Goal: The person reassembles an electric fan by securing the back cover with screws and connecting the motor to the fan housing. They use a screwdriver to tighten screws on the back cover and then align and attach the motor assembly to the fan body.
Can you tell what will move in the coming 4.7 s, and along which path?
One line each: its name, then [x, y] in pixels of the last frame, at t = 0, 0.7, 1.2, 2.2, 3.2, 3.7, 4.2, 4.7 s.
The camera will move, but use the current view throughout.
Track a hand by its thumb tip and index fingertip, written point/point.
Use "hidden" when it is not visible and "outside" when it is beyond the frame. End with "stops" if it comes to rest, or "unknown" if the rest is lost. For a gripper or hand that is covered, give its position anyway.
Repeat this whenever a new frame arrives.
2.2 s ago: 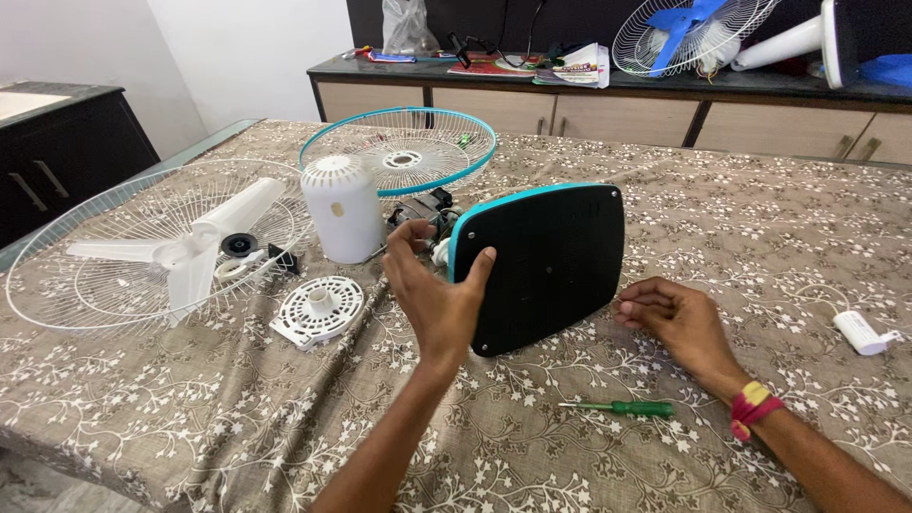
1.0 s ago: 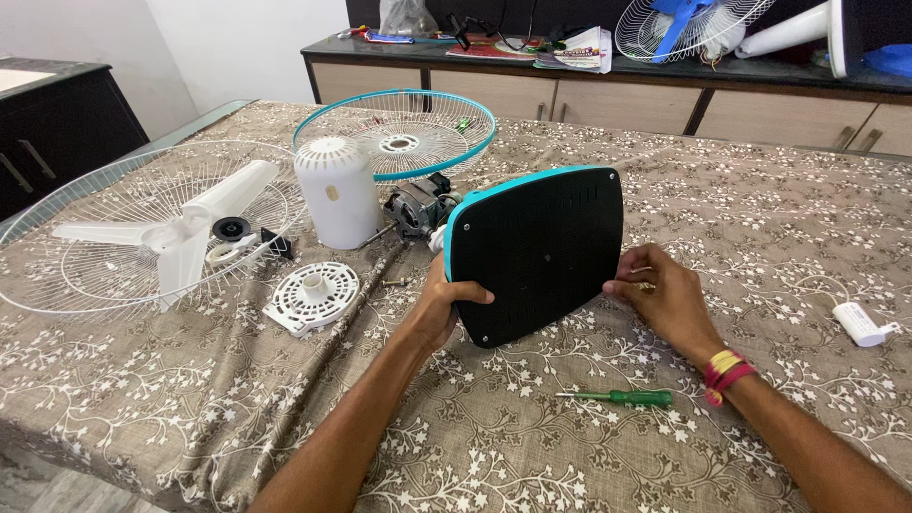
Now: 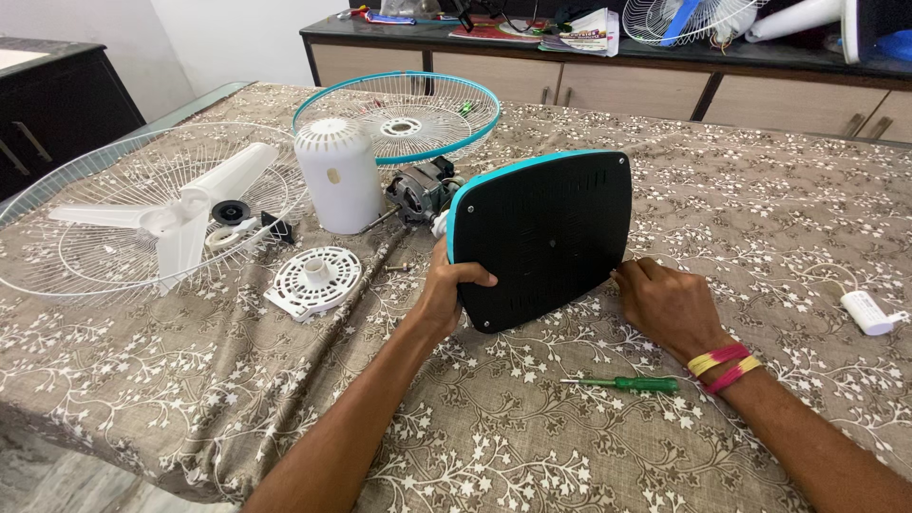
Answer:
teal fan base with neck and black bottom cover: [543, 239] [545, 238] [544, 240] [550, 232] [526, 213] stops
green screwdriver: [627, 383] [627, 383] [627, 383] [620, 374] [660, 297] [659, 297] [639, 285] [644, 294]
left hand: [485, 280]/[487, 239] [486, 279]/[486, 239] [488, 280]/[486, 236] [489, 214]/[469, 173] [609, 256]/[615, 226] [614, 258]/[614, 229] [619, 262]/[609, 228] [616, 253]/[611, 228]
right hand: [618, 279]/[624, 270] [616, 273]/[628, 274] [619, 273]/[627, 286] [601, 347]/[601, 341] [660, 303]/[659, 288] [658, 303]/[657, 289] [650, 305]/[651, 285] [645, 299]/[654, 291]

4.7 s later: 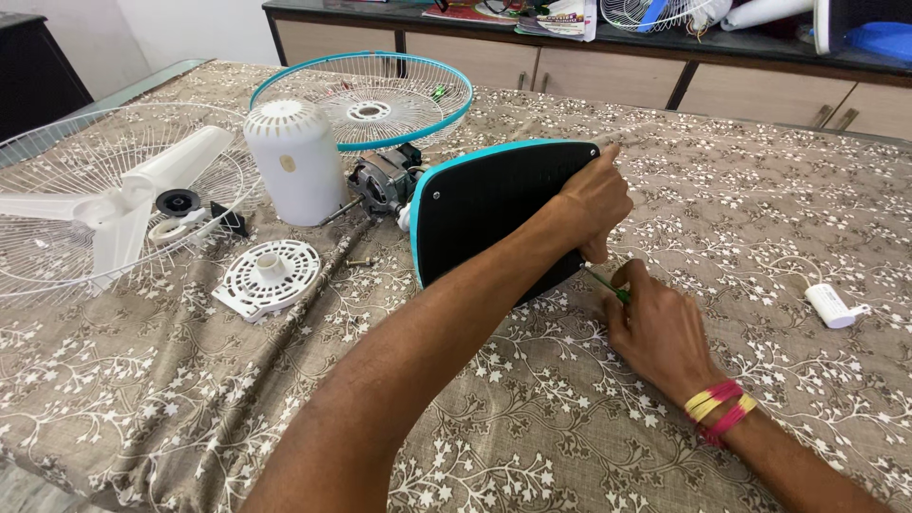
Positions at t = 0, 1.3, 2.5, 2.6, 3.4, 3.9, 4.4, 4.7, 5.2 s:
teal fan base with neck and black bottom cover: [502, 208] [501, 207] [500, 207] [500, 208] [524, 201] [508, 234] [505, 230] stops
green screwdriver: [614, 289] [601, 280] [611, 292] [608, 290] [617, 285] [608, 273] stops
left hand: [587, 247]/[583, 220] [588, 246]/[588, 221] [585, 239]/[594, 219] [586, 240]/[594, 220] [527, 229]/[522, 206] [457, 273]/[457, 230] [445, 268]/[454, 243] [447, 268]/[456, 253] [441, 273]/[444, 259]
right hand: [614, 294]/[624, 286] [609, 283]/[622, 293] [609, 285]/[596, 287] [608, 288]/[599, 290] [612, 284]/[607, 274] [616, 286]/[615, 269] [617, 289]/[612, 272] [615, 290]/[610, 275] [614, 289]/[610, 268]

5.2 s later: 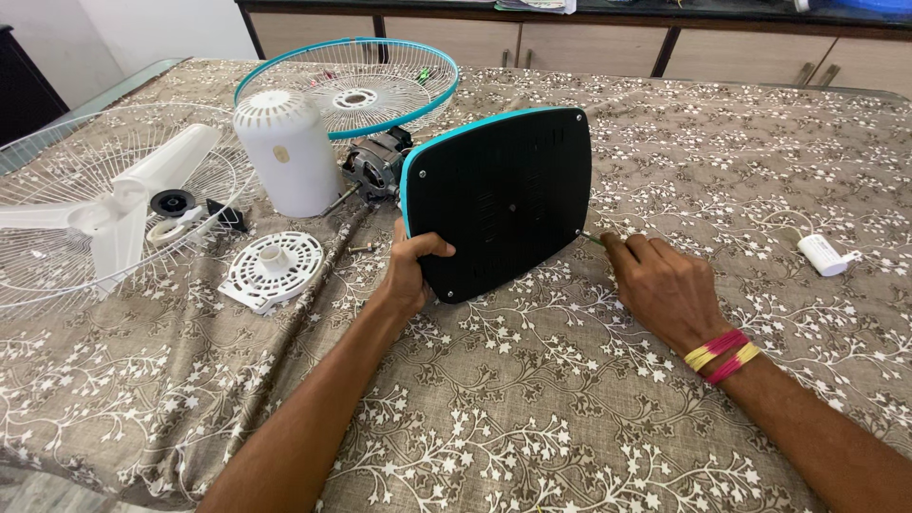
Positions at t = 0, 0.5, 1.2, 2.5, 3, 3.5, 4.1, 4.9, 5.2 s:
teal fan base with neck and black bottom cover: [500, 204] [504, 203] [546, 172] [492, 177] [493, 180] [511, 202] [502, 187] [588, 170] [589, 161]
green screwdriver: [600, 242] [601, 255] [610, 238] [611, 238] [604, 248] [576, 234] [435, 282] [632, 167] [629, 185]
left hand: [442, 251]/[444, 238] [442, 248]/[446, 232] [551, 159]/[539, 123] [587, 192]/[576, 180] [588, 188]/[579, 181] [613, 68]/[614, 40] [424, 188]/[400, 187] [572, 300]/[562, 243] [400, 188]/[382, 158]
right hand: [614, 255]/[608, 235] [614, 241]/[592, 258] [604, 242]/[603, 230] [605, 241]/[607, 231] [600, 234]/[593, 253] [550, 261]/[577, 256] [409, 297]/[447, 229] [554, 228]/[635, 141] [567, 213]/[629, 142]

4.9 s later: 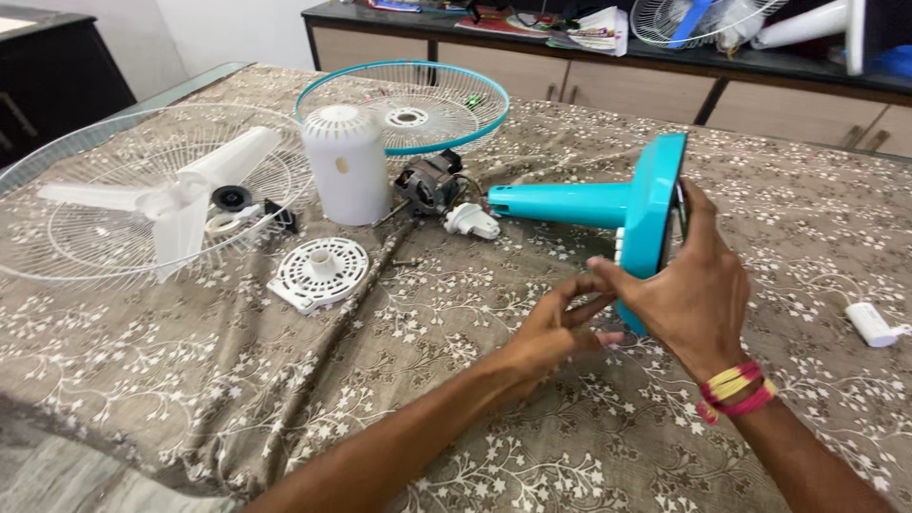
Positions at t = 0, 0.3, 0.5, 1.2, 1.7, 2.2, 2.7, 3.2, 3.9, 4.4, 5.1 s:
teal fan base with neck and black bottom cover: [634, 214] [638, 205] [646, 203] [702, 180] [698, 180] [688, 179] [723, 180] [726, 182] [747, 175] [760, 179] [756, 192]
green screwdriver: [683, 217] [679, 234] [694, 224] [801, 197] [784, 209] [766, 211] [827, 179] [839, 176] [848, 238] [868, 252] [855, 218]
metal fan motor with white bracket: [430, 184] [430, 184] [432, 187] [449, 205] [453, 204] [449, 200] [467, 188] [473, 195] [529, 209] [551, 216] [514, 209]
left hand: [610, 338]/[602, 281] [447, 211]/[435, 181] [437, 225]/[398, 172] [445, 245]/[409, 191] [459, 226]/[410, 196] [466, 217]/[434, 190] [485, 203]/[432, 170] [491, 219]/[450, 176] [550, 243]/[499, 180] [573, 249]/[522, 182] [533, 238]/[487, 186]
right hand: [598, 267]/[687, 192] [613, 254]/[684, 194] [633, 243]/[696, 202] [743, 214]/[811, 177] [738, 218]/[798, 197] [726, 222]/[781, 205] [780, 196]/[826, 191] [792, 191]/[839, 177] [812, 228]/[841, 228] [827, 236]/[851, 234] [829, 231]/[870, 218]

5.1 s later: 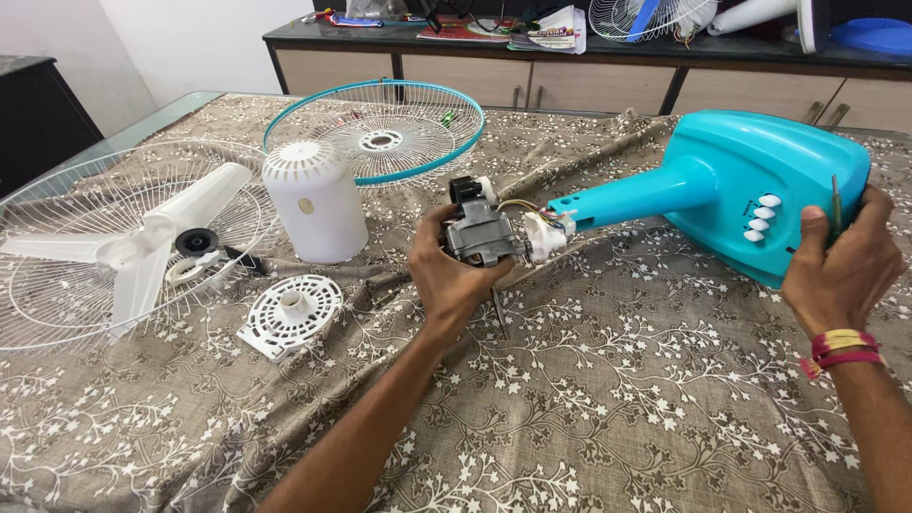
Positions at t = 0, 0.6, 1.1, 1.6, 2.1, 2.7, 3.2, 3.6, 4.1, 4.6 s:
teal fan base with neck and black bottom cover: [734, 190] [737, 185] [740, 189] [745, 186] [729, 188] [742, 185] [755, 188] [761, 190] [749, 178] [743, 172]
green screwdriver: [836, 211] [843, 224] [859, 248] [875, 259] [695, 213] [646, 228] [666, 217] [670, 216] [662, 210] [655, 209]
metal fan motor with white bracket: [480, 232] [483, 246] [489, 249] [493, 251] [487, 246] [483, 248] [477, 244] [473, 243] stops
left hand: [506, 258]/[454, 207] [508, 267]/[457, 232] [520, 257]/[477, 191] [562, 271]/[543, 219] [551, 281]/[534, 229] [559, 286]/[543, 207] [554, 283]/[544, 186] [547, 277]/[541, 179] [544, 277]/[540, 178] [540, 267]/[540, 184]
right hand: [811, 226]/[852, 210] [806, 235]/[847, 224] [801, 238]/[853, 222] [799, 240]/[853, 212] [665, 227]/[662, 231] [622, 202]/[623, 212] [631, 211]/[645, 218] [626, 209]/[644, 215] [617, 216]/[632, 219] [608, 218]/[625, 220]

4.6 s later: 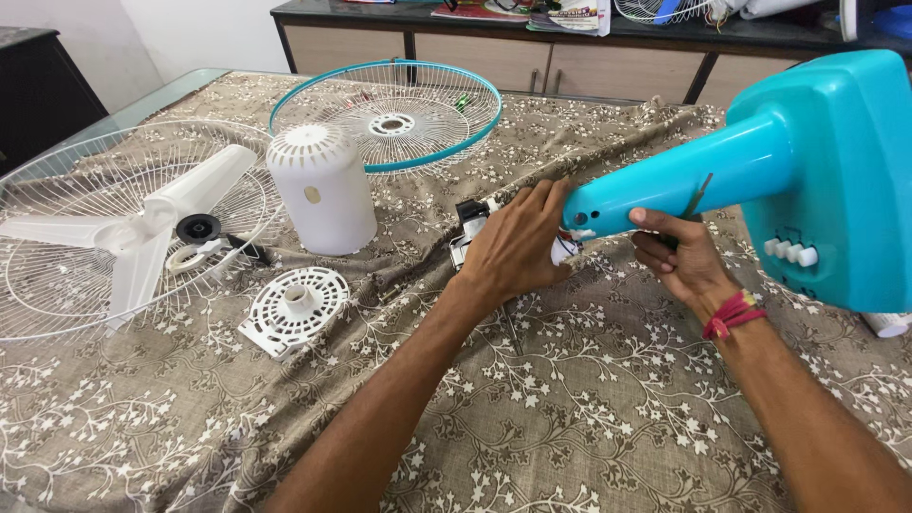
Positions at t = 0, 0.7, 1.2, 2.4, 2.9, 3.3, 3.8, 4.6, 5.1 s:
teal fan base with neck and black bottom cover: [795, 174] [792, 183] [788, 183] [795, 184] [789, 181] [795, 183] [795, 177] [773, 158] [751, 160]
metal fan motor with white bracket: [484, 238] [484, 237] [481, 240] [480, 240] [479, 239] [482, 238] [483, 239] [517, 263] [520, 266]
left hand: [559, 269]/[563, 180] [570, 259]/[559, 193] [565, 264]/[560, 190] [569, 254]/[572, 184] [575, 246]/[574, 184] [579, 252]/[562, 188] [566, 251]/[562, 194] [577, 287]/[588, 221] [579, 293]/[620, 206]
right hand: [637, 219]/[655, 222] [635, 219]/[654, 223] [632, 220]/[653, 222] [630, 220]/[648, 228] [632, 217]/[651, 227] [637, 218]/[656, 230] [643, 212]/[658, 224] [692, 181]/[683, 207] [682, 156]/[664, 200]

